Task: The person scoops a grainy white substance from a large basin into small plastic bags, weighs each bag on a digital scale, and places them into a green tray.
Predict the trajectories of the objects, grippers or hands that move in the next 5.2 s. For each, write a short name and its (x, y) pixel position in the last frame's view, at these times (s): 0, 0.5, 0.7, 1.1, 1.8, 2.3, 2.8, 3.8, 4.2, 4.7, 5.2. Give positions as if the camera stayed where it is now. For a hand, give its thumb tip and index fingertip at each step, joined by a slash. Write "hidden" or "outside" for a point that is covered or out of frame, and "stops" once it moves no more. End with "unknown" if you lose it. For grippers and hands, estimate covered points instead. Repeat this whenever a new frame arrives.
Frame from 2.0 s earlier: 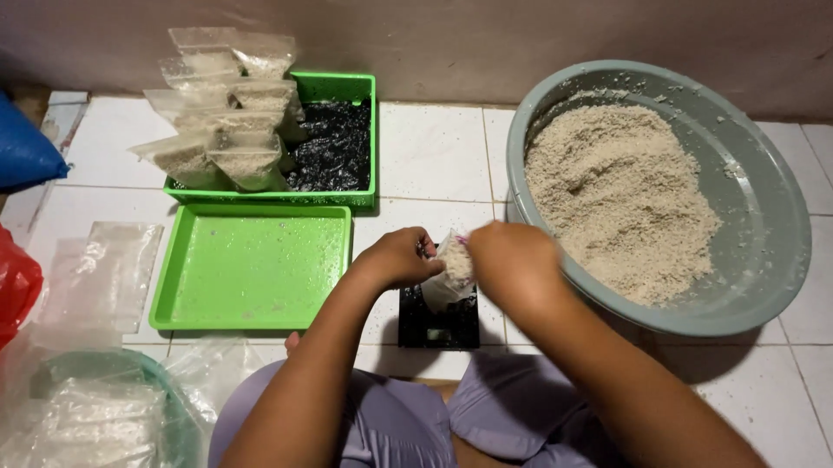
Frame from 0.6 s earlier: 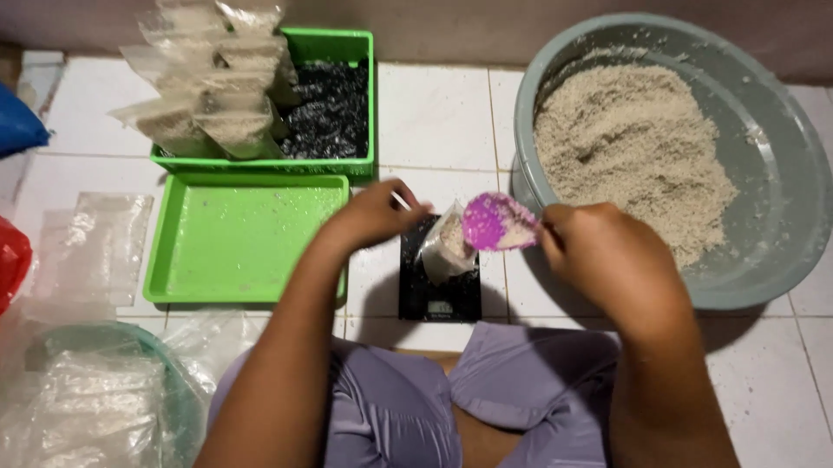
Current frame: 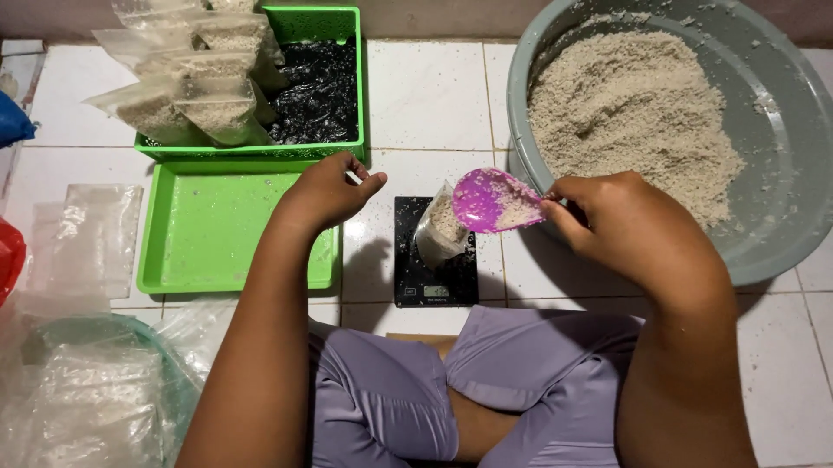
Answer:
pink plastic scoop: (496, 202) (493, 202) (503, 194) (624, 142) (573, 194) (623, 176) (592, 165) (483, 198) (487, 188) stops
left hand: (380, 180)/(362, 187) (382, 181)/(363, 190) (382, 182)/(362, 190) (381, 183)/(363, 194) (376, 214)/(352, 217) (374, 214)/(351, 217) (414, 207)/(395, 210) (432, 214)/(420, 211) (411, 191)/(402, 196) (383, 179)/(379, 196) (394, 180)/(381, 188)
right hand: (556, 211)/(554, 202) (553, 212)/(551, 206) (567, 205)/(562, 200) (713, 172)/(708, 172) (585, 215)/(584, 208) (663, 195)/(649, 197) (650, 190)/(642, 196) (540, 216)/(534, 233) (536, 205)/(547, 229) (548, 208)/(549, 208) (550, 205)/(555, 207)

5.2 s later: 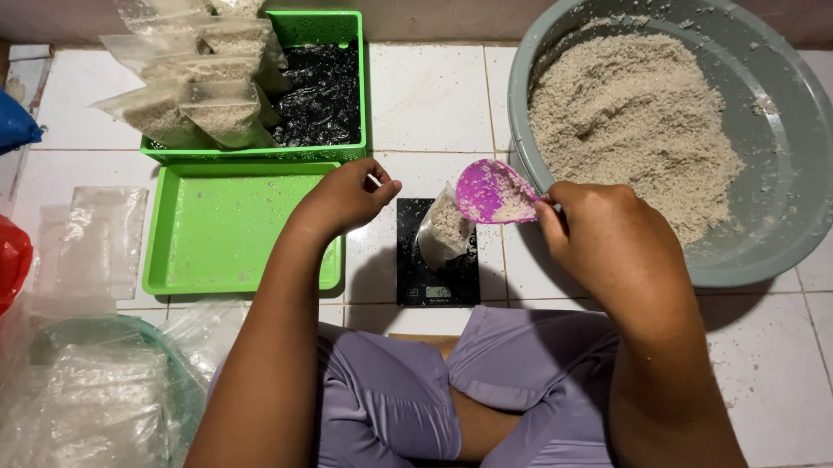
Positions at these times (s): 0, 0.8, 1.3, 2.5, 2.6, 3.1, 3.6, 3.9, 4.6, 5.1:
pink plastic scoop: (496, 194) (464, 217) (470, 219) (502, 199) (500, 199) (637, 154) (652, 145) (691, 125) (548, 151) (512, 166)
left hand: (397, 187)/(384, 194) (431, 215)/(425, 229) (440, 215)/(429, 231) (378, 169)/(376, 181) (380, 169)/(376, 182) (373, 177)/(372, 184) (375, 189)/(368, 187) (381, 189)/(372, 188) (376, 178)/(375, 188) (377, 177)/(375, 188)
right hand: (553, 213)/(558, 215) (512, 234)/(507, 249) (513, 224)/(515, 247) (560, 204)/(557, 198) (560, 204)/(555, 198) (699, 173)/(692, 191) (705, 181)/(694, 172) (715, 171)/(719, 148) (615, 174)/(605, 163) (576, 187)/(567, 174)

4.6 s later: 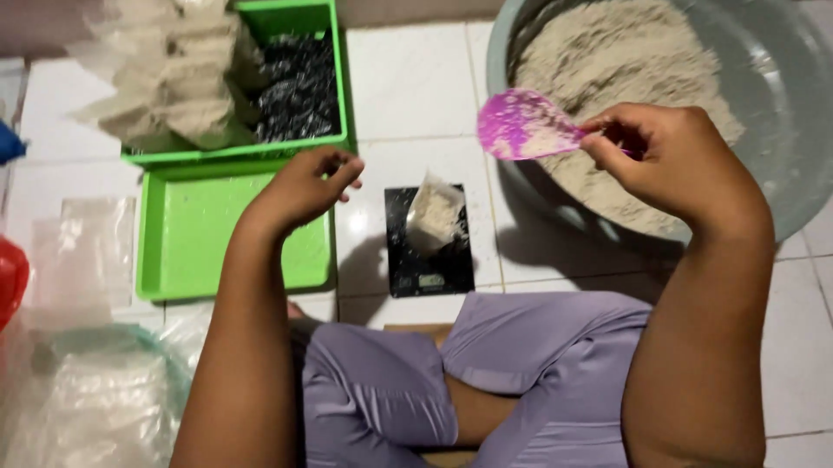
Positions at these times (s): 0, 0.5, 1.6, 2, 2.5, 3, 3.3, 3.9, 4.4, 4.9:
pink plastic scoop: (527, 127) (492, 145) (623, 176) (629, 127) (503, 170) (482, 177) stops
left hand: (357, 167)/(357, 176) (357, 166)/(357, 177) (356, 180)/(348, 182) (357, 181)/(356, 179) (330, 198)/(364, 162) (364, 191)/(400, 141) (389, 209)/(451, 179) (371, 193)/(412, 168) (368, 190)/(406, 164) (378, 193)/(423, 166)
right hand: (595, 146)/(585, 136) (557, 162)/(548, 149) (656, 186)/(655, 201) (687, 158)/(676, 156) (567, 167)/(568, 162) (544, 166)/(551, 166) (538, 174)/(539, 174) (548, 169)/(549, 176) (546, 169)/(553, 179) (540, 170)/(548, 180)

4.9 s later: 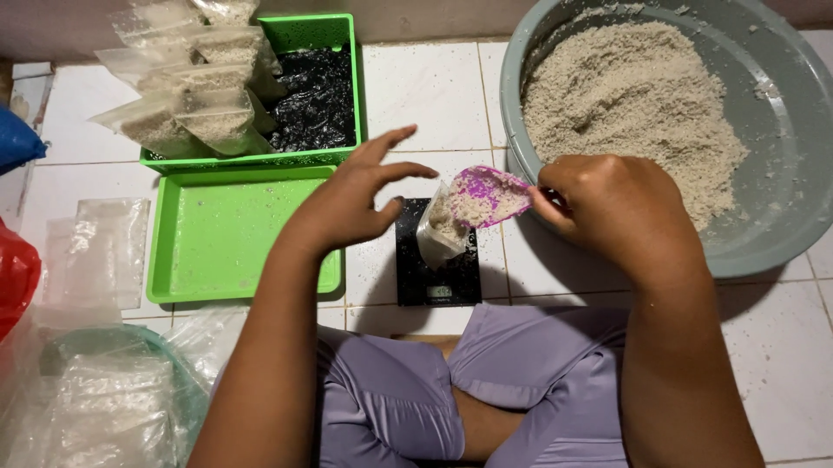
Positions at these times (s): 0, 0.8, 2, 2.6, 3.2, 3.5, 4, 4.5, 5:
pink plastic scoop: (489, 196) (506, 185) (495, 189) (506, 178) (486, 190) (485, 194) (504, 179) (480, 194) (486, 190)
left hand: (388, 206)/(432, 179) (400, 190)/(390, 187) (390, 163)/(393, 151) (346, 140)/(348, 129) (426, 198)/(432, 185) (434, 224)/(451, 204) (383, 176)/(373, 179) (429, 219)/(438, 195) (418, 215)/(431, 194)
right hand: (548, 186)/(556, 196) (567, 175)/(578, 182) (559, 181)/(574, 189) (571, 172)/(591, 180) (547, 179)/(560, 182) (540, 184)/(549, 186) (566, 171)/(582, 179) (538, 184)/(542, 188) (546, 180)/(555, 189)

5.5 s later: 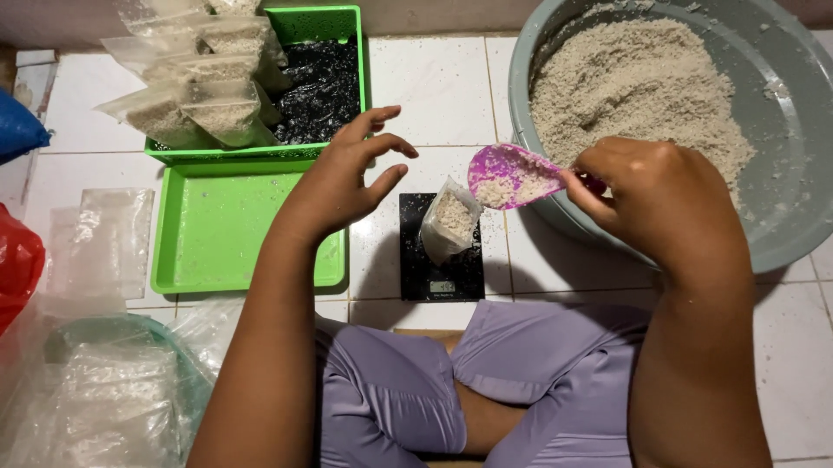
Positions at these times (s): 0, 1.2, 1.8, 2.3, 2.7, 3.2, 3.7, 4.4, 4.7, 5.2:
pink plastic scoop: (513, 177) (486, 188) (476, 200) (484, 196) (488, 190) (501, 192) (654, 134) (637, 140) (531, 177) (480, 194)
left hand: (403, 172)/(408, 165) (436, 217)/(448, 200) (414, 198)/(424, 172) (402, 213)/(401, 191) (377, 210)/(366, 190) (378, 214)/(369, 197) (375, 226)/(365, 210) (380, 213)/(365, 200) (433, 203)/(407, 213) (435, 212)/(417, 218)
right hand: (576, 167)/(588, 177) (536, 189)/(547, 193) (522, 200)/(537, 199) (542, 184)/(543, 191) (553, 177)/(559, 185) (563, 190)/(573, 189) (715, 169)/(703, 164) (688, 179)/(682, 161) (591, 202)/(593, 184) (535, 213)/(535, 224)

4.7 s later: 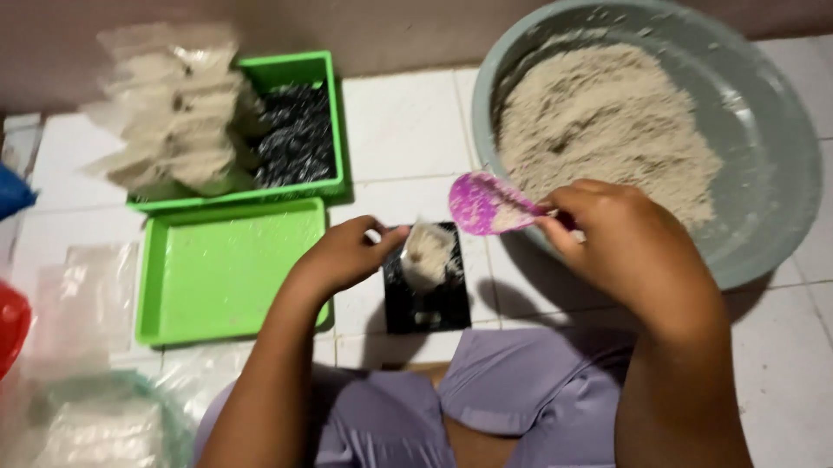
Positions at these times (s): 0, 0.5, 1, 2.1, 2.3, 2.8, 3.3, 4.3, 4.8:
pink plastic scoop: (491, 205) (445, 225) (427, 236) (464, 213) (461, 214) (457, 220) (471, 208) (461, 214) (453, 217)
left hand: (404, 235)/(382, 245) (408, 242)/(392, 249) (404, 243)/(397, 247) (355, 212)/(358, 211) (373, 237)/(394, 216) (388, 256)/(415, 232) (356, 202)/(344, 206) (345, 194)/(346, 180) (372, 229)/(404, 200)
right hand: (548, 225)/(550, 208) (498, 239)/(500, 250) (473, 245)/(474, 258) (526, 220)/(523, 209) (523, 222)/(522, 212) (517, 228)/(511, 212) (537, 216)/(536, 205) (522, 224)/(524, 210) (516, 223)/(511, 208)

